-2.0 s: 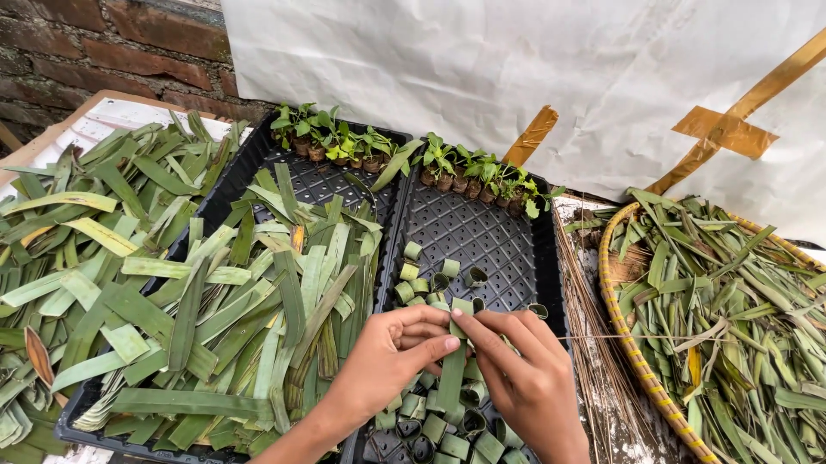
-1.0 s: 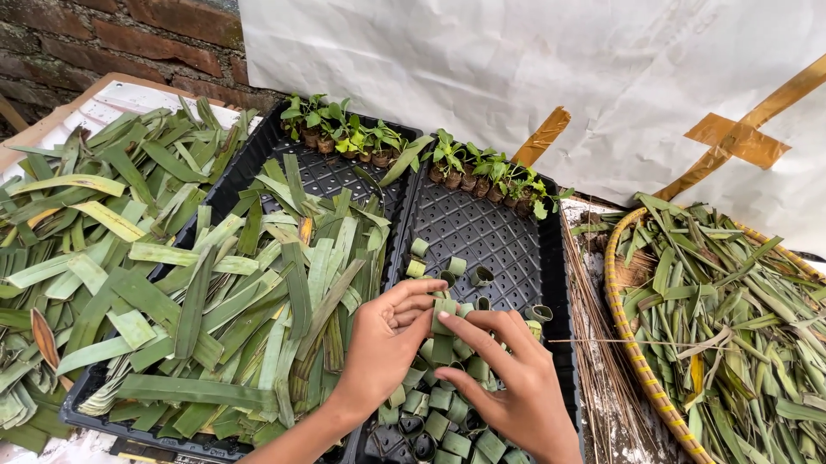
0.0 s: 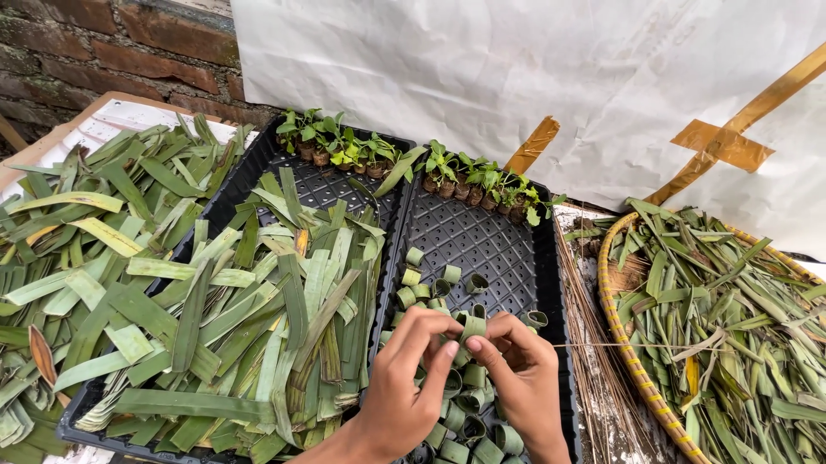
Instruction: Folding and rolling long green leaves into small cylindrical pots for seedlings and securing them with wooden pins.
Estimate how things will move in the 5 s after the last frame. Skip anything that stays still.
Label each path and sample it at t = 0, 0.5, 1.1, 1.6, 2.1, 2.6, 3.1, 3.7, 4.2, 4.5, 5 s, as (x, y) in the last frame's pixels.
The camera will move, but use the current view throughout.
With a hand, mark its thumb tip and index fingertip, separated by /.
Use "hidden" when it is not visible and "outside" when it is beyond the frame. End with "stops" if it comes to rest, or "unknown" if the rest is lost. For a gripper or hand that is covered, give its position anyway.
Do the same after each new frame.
green leaf strip rolled into a pot: (472, 330) (450, 316) (462, 323) (467, 329) (465, 337) (466, 335) (464, 340) (460, 344) (465, 336) (463, 337) (457, 330)
thin wooden stick: (639, 345) (639, 345) (643, 356) (583, 430) (580, 434) (584, 421) (588, 409) (576, 411) (579, 408) (577, 406) (571, 375)
left hand: (451, 344)/(461, 336) (444, 331)/(450, 324) (456, 342)/(461, 338) (457, 343)/(459, 338) (457, 353)/(460, 360) (450, 343)/(458, 338) (456, 335)/(463, 338) (456, 339)/(461, 343) (461, 346)/(463, 347) (459, 346)/(458, 347) (460, 341)/(459, 340)
right hand: (470, 342)/(476, 349) (533, 348)/(529, 338) (551, 356)/(544, 341) (482, 357)/(475, 356) (483, 358)/(472, 357) (486, 355)/(478, 353) (483, 355)/(474, 356) (475, 355)/(472, 368) (475, 351)/(474, 364) (470, 351)/(471, 365) (470, 351)/(478, 353)

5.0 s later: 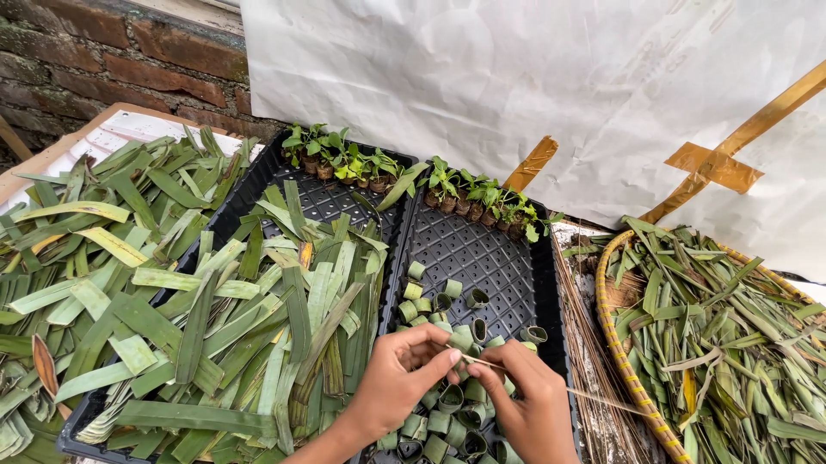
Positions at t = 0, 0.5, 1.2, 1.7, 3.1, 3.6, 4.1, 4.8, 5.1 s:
green leaf strip rolled into a pot: (460, 344) (463, 356) (463, 360) (476, 387) (474, 357) (471, 358) (480, 382) (474, 391) hidden
thin wooden stick: (574, 392) (603, 380) (476, 375) hidden hidden hidden (602, 424) (662, 374) (635, 380)
left hand: (462, 356)/(461, 355) (460, 365)/(457, 362) (461, 375)/(457, 375) (475, 402)/(472, 403) (466, 362)/(467, 355) (470, 367)/(468, 370) (480, 381)/(477, 386) (460, 412)/(472, 394) (343, 317)/(348, 304)
right hand: (473, 366)/(480, 367) (496, 368)/(493, 361) (491, 389)/(473, 393) (494, 389)/(480, 388) (484, 378)/(478, 384) (489, 371)/(482, 371) (503, 374)/(495, 367) (573, 349)/(556, 344) (536, 342)/(523, 332)

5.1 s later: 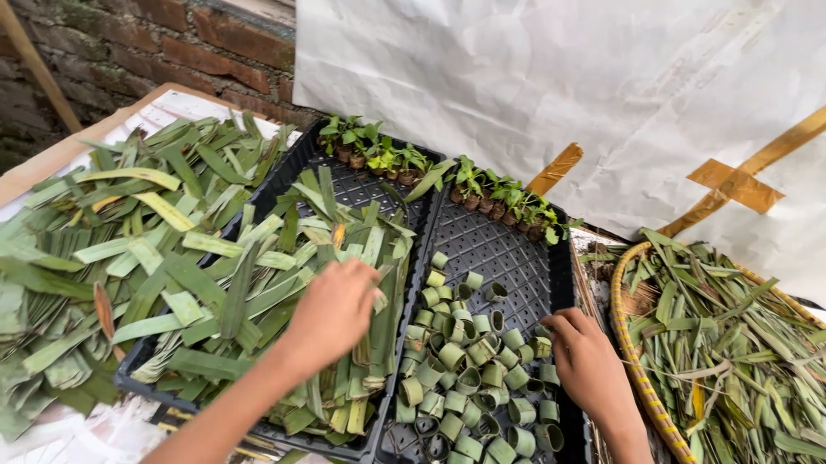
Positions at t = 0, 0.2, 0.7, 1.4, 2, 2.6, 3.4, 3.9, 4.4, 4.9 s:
thin wooden stick: (652, 375) (617, 357) (592, 354) (574, 350) (594, 355) (617, 361) stops
left hand: (375, 295)/(379, 284) (351, 282)/(330, 276) (327, 276)/(326, 294) (369, 287)/(351, 285) (335, 288)/(347, 267) (292, 319)/(332, 275) (281, 311)/(267, 256) (271, 306)/(266, 258) (266, 302)/(260, 264) (261, 294)/(252, 265)
right hand: (556, 335)/(543, 325) (504, 321)/(493, 313) (466, 319)/(461, 315) (446, 325)/(441, 326) (415, 292)/(408, 283) (358, 269)/(367, 268) (286, 294)/(283, 269) (289, 290)/(300, 276) (276, 285)/(294, 268) (286, 283)/(294, 278)

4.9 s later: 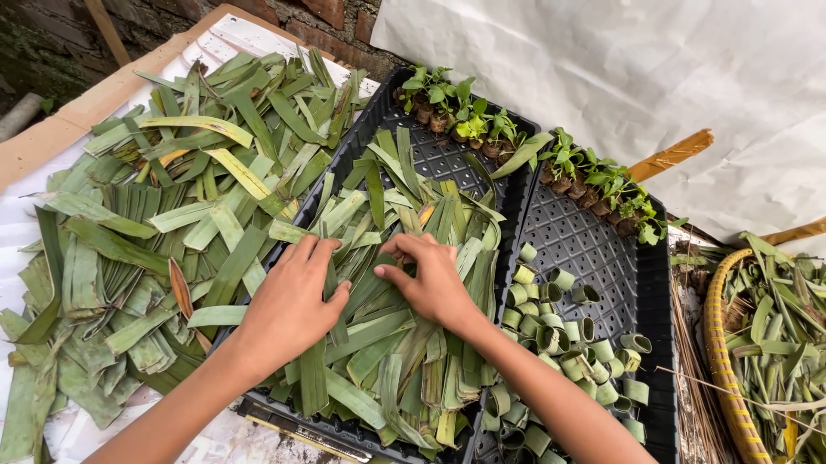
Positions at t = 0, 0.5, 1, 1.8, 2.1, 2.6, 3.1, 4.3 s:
green leaf strip rolled into a pot: hidden hidden (419, 270) (460, 333) (496, 336) (624, 412) (632, 408) (601, 392)
left hand: (348, 282)/(335, 245) (348, 284)/(336, 245) (400, 295)/(398, 249) (447, 373)/(437, 345) (475, 359)/(475, 326) (610, 410)/(603, 416) (626, 406)/(618, 421) (586, 394)/(608, 383)
right hand: (374, 271)/(381, 264) (402, 253)/(404, 251) (447, 243)/(445, 244) (474, 301)/(464, 297) (533, 320)/(527, 323) (642, 421)/(642, 405) (655, 418)/(652, 402) (605, 413)/(618, 407)

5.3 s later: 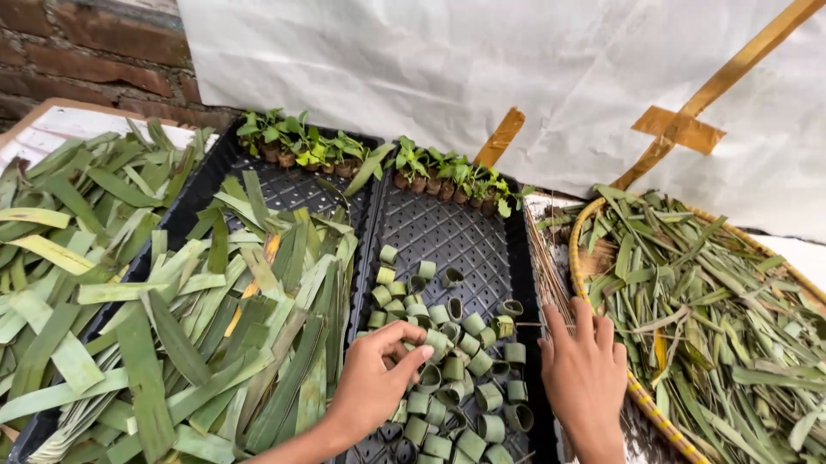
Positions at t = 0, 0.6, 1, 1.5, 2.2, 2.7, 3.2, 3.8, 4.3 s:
thin wooden stick: (617, 330) (572, 420) (539, 417) (536, 415) (540, 401) (541, 405) (538, 400) (530, 398) (443, 338)
green leaf strip rolled into a pot: (436, 344) (420, 332) (420, 337) (422, 343) (420, 354) (422, 344) (419, 344) (400, 328) (424, 347)
left hand: (430, 352)/(431, 346) (415, 340)/(418, 340) (415, 347)/(415, 344) (412, 352)/(413, 349) (417, 350)/(418, 357) (418, 351)/(422, 354) (418, 346)/(418, 347) (403, 334)/(398, 335) (420, 345)/(423, 341)
right hand: (542, 342)/(551, 309) (451, 363)/(451, 356) (433, 359)/(427, 359) (428, 360)/(431, 376) (430, 361)/(437, 378) (432, 353)/(438, 368) (428, 357)/(440, 377) (426, 359)/(426, 354) (437, 354)/(430, 339)

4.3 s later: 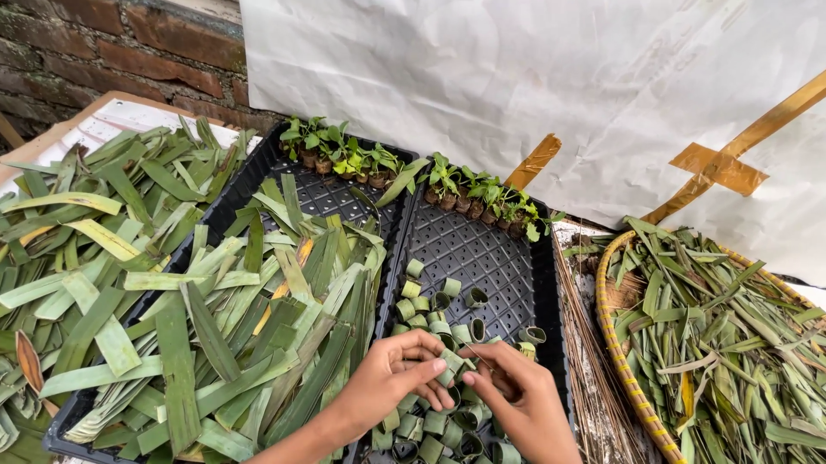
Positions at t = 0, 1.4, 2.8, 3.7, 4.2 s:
thin wooden stick: (472, 360) (487, 378) (487, 378) hidden hidden
green leaf strip rolled into a pot: hidden (320, 360) (473, 398) (462, 369) (484, 366)
left hand: (446, 364)/(448, 360) (314, 395)/(313, 361) (470, 387)/(475, 386) (451, 368)/(473, 346) (461, 374)/(464, 354)
right hand: (462, 374)/(455, 358) (323, 357)/(331, 328) (504, 390)/(497, 364) (466, 394)/(479, 387) (489, 372)/(492, 387)

